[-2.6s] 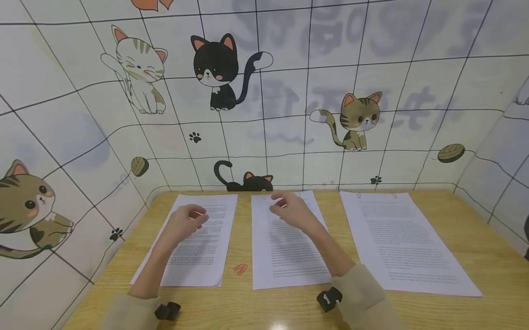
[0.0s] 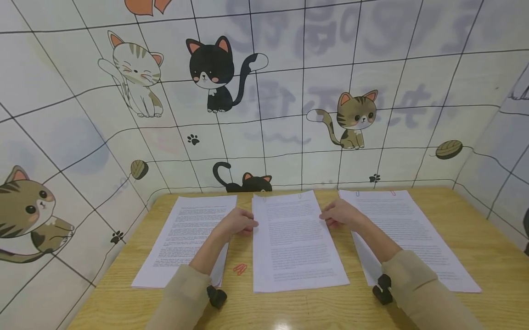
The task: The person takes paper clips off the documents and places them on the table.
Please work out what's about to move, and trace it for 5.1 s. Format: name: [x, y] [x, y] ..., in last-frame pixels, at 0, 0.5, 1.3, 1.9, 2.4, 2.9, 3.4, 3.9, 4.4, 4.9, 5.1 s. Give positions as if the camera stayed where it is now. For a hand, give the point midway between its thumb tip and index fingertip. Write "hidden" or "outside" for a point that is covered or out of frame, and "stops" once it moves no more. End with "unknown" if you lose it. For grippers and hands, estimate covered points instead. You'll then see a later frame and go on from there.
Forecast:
white printed document stack: [293, 238] [291, 240] [297, 226] [301, 222] [302, 218] [302, 216] [302, 216] [302, 220] [300, 225] stops
yellow paper clip: [264, 199] [264, 197] [268, 176] [269, 166] [270, 158] [272, 157] [271, 163] [265, 175] [258, 185] [253, 191] [253, 191]
yellow paper clip: [300, 196] [300, 196] [310, 172] [317, 164] [323, 155] [327, 156] [328, 158] [322, 164] [314, 170] [310, 174] [309, 175]
left hand: [259, 222] [259, 224] [258, 218] [262, 218] [262, 214] [262, 213] [261, 208] [254, 194] stops
right hand: [325, 217] [322, 216] [332, 204] [338, 201] [343, 195] [346, 208] [344, 205] [342, 206] [340, 209] stops

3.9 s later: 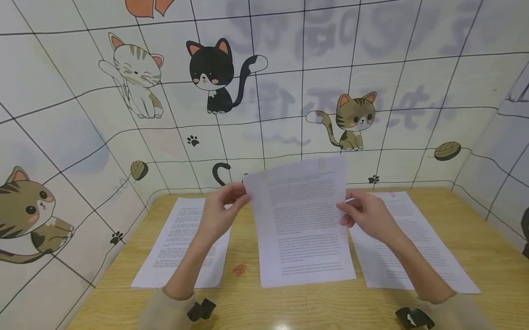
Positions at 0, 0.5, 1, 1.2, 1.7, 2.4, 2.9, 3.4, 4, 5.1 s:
white printed document stack: [301, 221] [299, 225] [299, 228] [298, 228] [298, 232] [298, 232] [300, 231] stops
yellow paper clip: [264, 176] [257, 186] [253, 192] [252, 192] [250, 189] [228, 180] [237, 183] [240, 195] [240, 215] [239, 248]
yellow paper clip: [321, 165] [313, 171] [309, 175] [309, 176] [308, 176] [309, 170] [313, 167] stops
left hand: [254, 195] [252, 189] [252, 192] [253, 192] [252, 190] [231, 180] [240, 185] [244, 196] [244, 217] [241, 249]

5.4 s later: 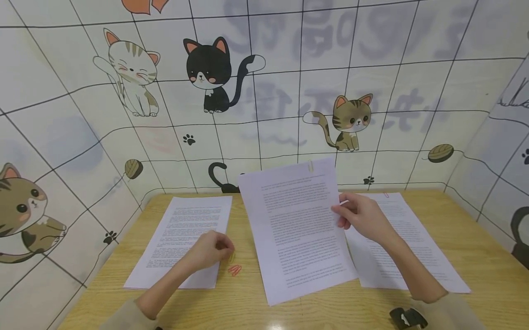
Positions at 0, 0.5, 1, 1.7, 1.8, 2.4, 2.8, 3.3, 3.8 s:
yellow paper clip: [233, 253] [230, 265] stops
yellow paper clip: [311, 167] [310, 167] [312, 166] [311, 166] [310, 167] [305, 171] [301, 175] stops
left hand: [235, 253] [233, 255] [231, 237] [243, 214] [246, 211] [262, 198] [272, 190] [281, 180] [290, 174]

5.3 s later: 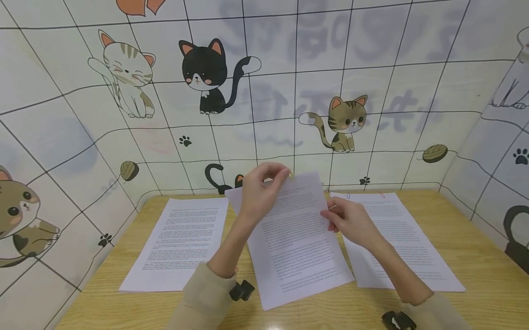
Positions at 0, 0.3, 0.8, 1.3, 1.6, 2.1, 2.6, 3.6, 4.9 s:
yellow paper clip: [292, 177] [287, 173] [278, 179] [266, 184] [259, 187] [248, 199] [240, 213] [235, 242] [230, 253]
left hand: [291, 172] [288, 171] [280, 178] [267, 183] [260, 186] [250, 201] [242, 214] [238, 242] [232, 252]

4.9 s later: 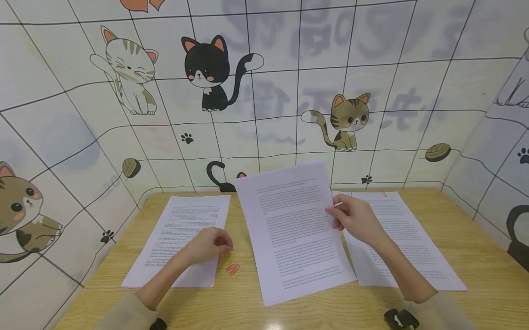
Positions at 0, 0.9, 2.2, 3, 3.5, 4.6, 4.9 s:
white printed document stack: [294, 230] [293, 229] [294, 218] [291, 220] [289, 226] [287, 237] [288, 237]
left hand: [234, 250] [249, 227] [258, 218] [257, 216] [256, 219] [254, 232] [253, 232]
right hand: [331, 212] [333, 209] [335, 204] [331, 211] [327, 215] [322, 227] [324, 228]

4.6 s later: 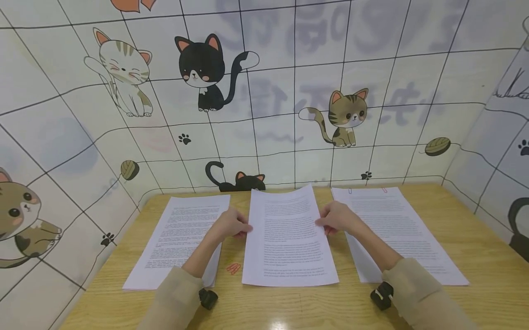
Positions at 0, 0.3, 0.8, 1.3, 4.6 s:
left hand: [253, 231] [253, 231] [250, 226] [259, 218] [348, 222]
right hand: [322, 225] [323, 226] [326, 222] [336, 216] unknown

